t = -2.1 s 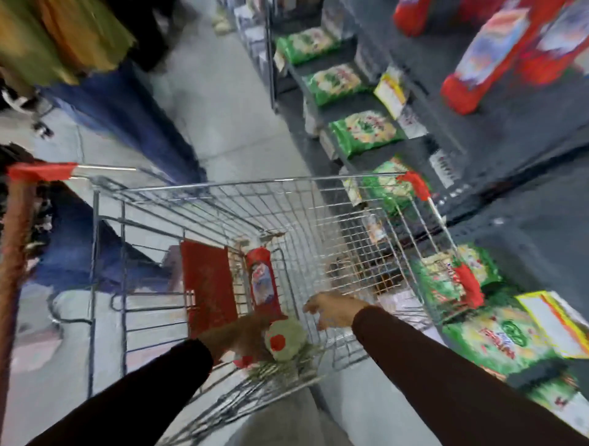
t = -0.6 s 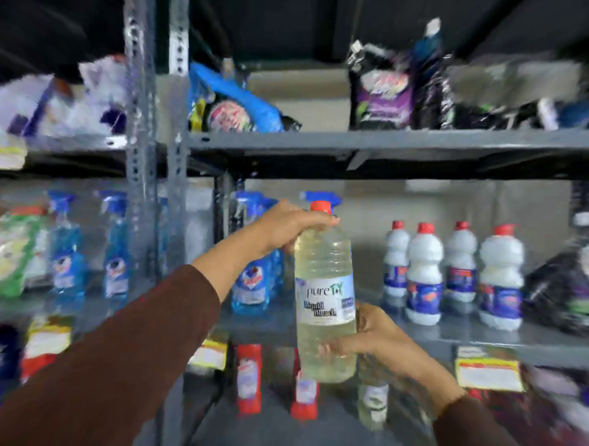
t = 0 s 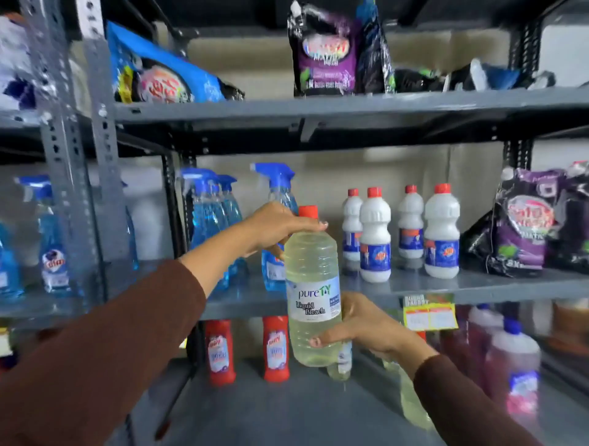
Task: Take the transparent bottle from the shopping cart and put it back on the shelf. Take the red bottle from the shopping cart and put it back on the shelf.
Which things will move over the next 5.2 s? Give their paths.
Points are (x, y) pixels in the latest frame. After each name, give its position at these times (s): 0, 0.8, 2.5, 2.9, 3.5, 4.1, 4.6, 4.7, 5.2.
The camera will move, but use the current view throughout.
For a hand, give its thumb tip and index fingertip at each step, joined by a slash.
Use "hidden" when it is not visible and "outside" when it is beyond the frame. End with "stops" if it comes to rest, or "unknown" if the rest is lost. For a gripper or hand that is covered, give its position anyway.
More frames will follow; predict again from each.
transparent bleach bottle with red cap: (313, 290) (343, 385) hidden hidden hidden (335, 371) stops
red Harpic bottle with white cap: hidden hidden outside outside outside outside (279, 217) (290, 204) (284, 252)
left hand: (328, 227)/(308, 242) (347, 358)/(340, 358) outside outside outside (114, 428)/(123, 425) (265, 182)/(272, 185) (276, 167)/(283, 171) (273, 226)/(277, 225)
right hand: (316, 345)/(306, 312) (341, 430)/(342, 403) outside outside outside outside (294, 277)/(285, 261) (304, 263)/(292, 247) (298, 314)/(289, 294)

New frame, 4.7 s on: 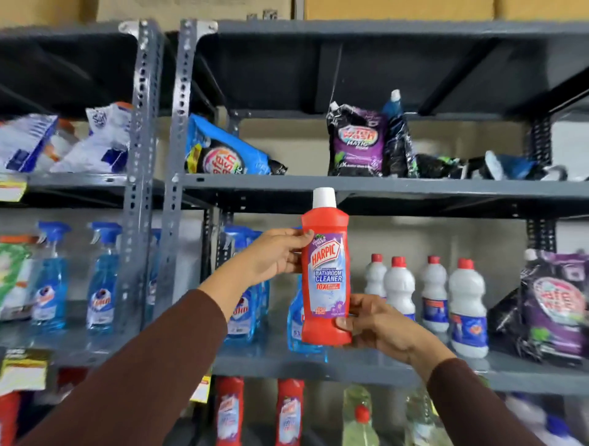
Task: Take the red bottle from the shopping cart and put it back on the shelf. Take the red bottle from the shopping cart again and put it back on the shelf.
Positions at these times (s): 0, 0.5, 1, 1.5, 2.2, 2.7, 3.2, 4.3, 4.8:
red Harpic bottle with white cap: (326, 271) (316, 314) outside outside (268, 435) stops
red Harpic bottle with white cap: hidden hidden hidden hidden hidden hidden hidden (314, 285) (335, 274)
left hand: (314, 237)/(319, 240) (307, 288)/(310, 286) outside/(273, 445) (265, 444)/(270, 441) outside unknown
right hand: (334, 327)/(323, 309) (323, 378)/(315, 356) outside outside outside unknown

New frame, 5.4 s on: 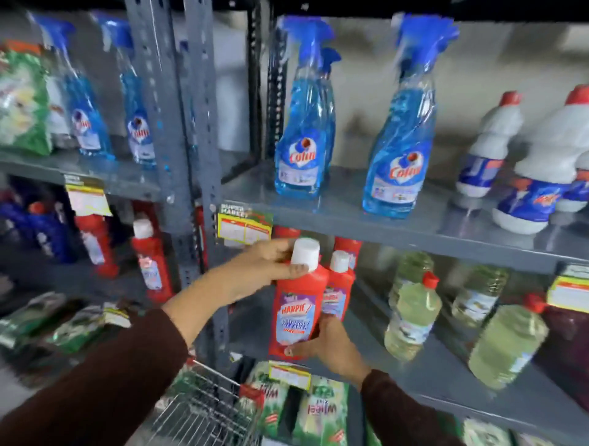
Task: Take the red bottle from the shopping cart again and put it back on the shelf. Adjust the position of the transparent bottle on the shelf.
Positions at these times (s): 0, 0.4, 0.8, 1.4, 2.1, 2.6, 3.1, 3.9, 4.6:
red Harpic bottle with white cap: (337, 290) (337, 290) (337, 290) (337, 290) (333, 293) (343, 300) stops
red Harpic bottle with white cap: (297, 305) (270, 298) (267, 285) (281, 288) stops
transparent bleach bottle with red cap: (508, 342) (508, 342) (508, 342) (508, 342) (508, 342) (508, 342) (508, 342) (508, 342) (492, 335)
left hand: (303, 275)/(312, 250) (274, 285)/(274, 285) (257, 301)/(260, 301) (268, 317)/(265, 313) (325, 351)/(317, 317) (324, 352)/(321, 325) (388, 368)/(382, 337) (405, 376)/(389, 341) (477, 354)/(472, 353)
right hand: (287, 357)/(288, 330) (268, 343)/(271, 320) (266, 319)/(275, 300) (271, 332)/(288, 308) (337, 360)/(338, 320) (340, 369)/(344, 326) (427, 373)/(427, 348) (440, 386)/(437, 351) (536, 370)/(515, 358)

